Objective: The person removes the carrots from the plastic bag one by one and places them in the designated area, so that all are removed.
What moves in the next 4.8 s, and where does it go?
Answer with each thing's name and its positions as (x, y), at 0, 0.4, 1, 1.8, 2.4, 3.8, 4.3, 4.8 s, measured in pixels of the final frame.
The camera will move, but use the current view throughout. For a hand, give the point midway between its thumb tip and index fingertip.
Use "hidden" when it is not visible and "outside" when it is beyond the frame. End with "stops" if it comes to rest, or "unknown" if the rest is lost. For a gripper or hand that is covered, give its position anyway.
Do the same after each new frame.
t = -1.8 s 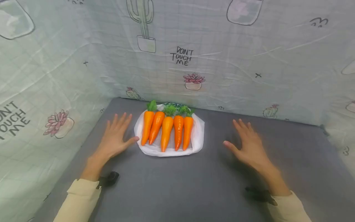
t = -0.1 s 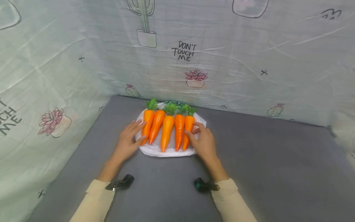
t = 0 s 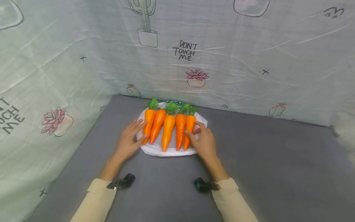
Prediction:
orange carrot with green top: (190, 129) (190, 129) (190, 129) (193, 125) (201, 121) (217, 119) (216, 124) (214, 127)
right hand: (190, 128) (189, 127) (190, 127) (194, 123) (202, 120) (218, 118) (218, 122) (216, 125)

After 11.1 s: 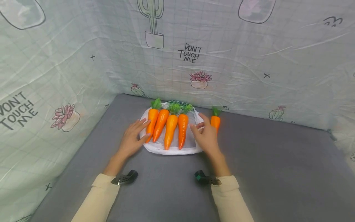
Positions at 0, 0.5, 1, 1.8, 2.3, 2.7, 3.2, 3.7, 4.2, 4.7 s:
right hand: (193, 120) (188, 121) (185, 124) (183, 125) (182, 126) (182, 127) (182, 127) (182, 127) (183, 126) (186, 122)

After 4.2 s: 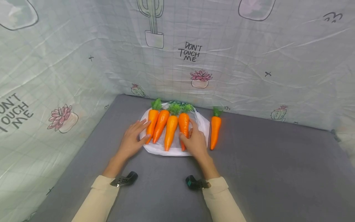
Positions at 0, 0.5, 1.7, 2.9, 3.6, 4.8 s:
dark orange ridged carrot: (184, 128) (186, 124) (220, 121) (232, 128) (229, 130) (227, 130)
right hand: (184, 126) (187, 123) (222, 120) (233, 126) (230, 129) (227, 129)

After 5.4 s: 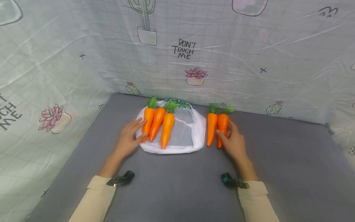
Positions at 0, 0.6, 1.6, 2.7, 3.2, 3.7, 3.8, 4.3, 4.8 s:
right hand: (222, 126) (222, 126) (223, 126) (226, 123) (215, 122) (194, 119) (191, 119) (176, 121) (170, 124)

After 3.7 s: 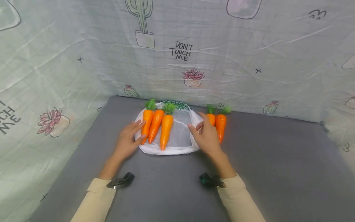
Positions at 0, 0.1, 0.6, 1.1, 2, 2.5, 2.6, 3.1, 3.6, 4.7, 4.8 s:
light orange carrot: (166, 129) (166, 129) (166, 129) (166, 129) (166, 129) (166, 129) (166, 129) (166, 129) (167, 129) (172, 125) (173, 125)
right hand: (193, 120) (189, 120) (175, 122) (169, 125) (166, 128) (165, 128) (164, 128) (165, 128) (167, 128) (172, 125) (173, 125)

